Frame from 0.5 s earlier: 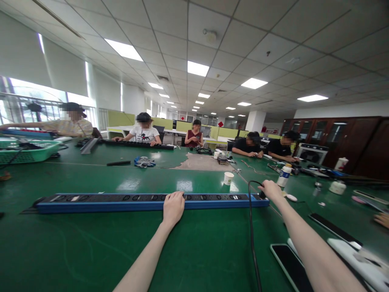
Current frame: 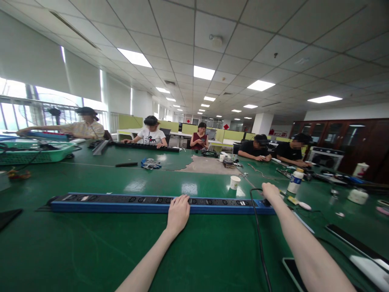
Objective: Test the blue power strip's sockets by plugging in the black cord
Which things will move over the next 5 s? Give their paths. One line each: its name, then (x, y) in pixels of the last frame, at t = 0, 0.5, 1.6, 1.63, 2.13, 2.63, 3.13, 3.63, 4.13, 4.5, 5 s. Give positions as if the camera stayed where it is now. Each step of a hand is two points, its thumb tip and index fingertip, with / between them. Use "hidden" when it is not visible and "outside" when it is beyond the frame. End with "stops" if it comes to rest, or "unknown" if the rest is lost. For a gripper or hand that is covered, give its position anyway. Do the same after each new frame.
black power cord with plug: (266, 201) (265, 200) (265, 200) (265, 200) (265, 200) (274, 194) (271, 200) (272, 196) (217, 184) (165, 201) (95, 193)
left hand: (188, 202)/(192, 196) (188, 202)/(192, 196) (188, 202)/(192, 196) (188, 202)/(192, 196) (189, 202)/(192, 196) (189, 202)/(192, 196) (189, 202)/(192, 196) (188, 202)/(192, 196) (200, 191)/(199, 177) (166, 198)/(169, 195) (97, 189)/(93, 190)
right hand: (264, 193)/(265, 190) (261, 192)/(262, 189) (263, 196)/(266, 200) (263, 196)/(266, 200) (265, 193)/(268, 197) (273, 190)/(276, 194) (271, 194)/(275, 198) (269, 190)/(273, 193) (216, 186)/(216, 183) (205, 194)/(202, 190) (227, 206)/(226, 199)

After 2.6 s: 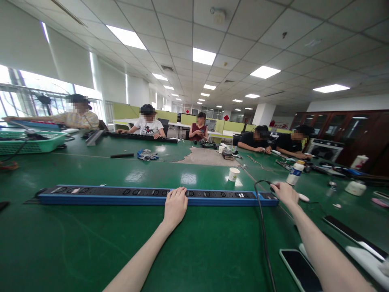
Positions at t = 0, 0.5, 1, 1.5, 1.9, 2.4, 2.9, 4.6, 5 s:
black power cord with plug: (274, 187) (271, 193) (272, 189) (216, 178) (158, 196) (83, 187) (85, 188) (82, 173) (103, 181)
left hand: (185, 196)/(189, 189) (185, 196)/(189, 189) (185, 196)/(189, 189) (196, 186)/(196, 171) (159, 194)/(163, 189) (85, 182)/(81, 184) (89, 188)/(87, 187) (90, 173)/(91, 172) (96, 188)/(106, 181)
right hand: (273, 183)/(277, 187) (271, 187)/(275, 191) (270, 183)/(273, 186) (215, 180)/(215, 177) (202, 188)/(200, 184) (226, 200)/(225, 192) stops

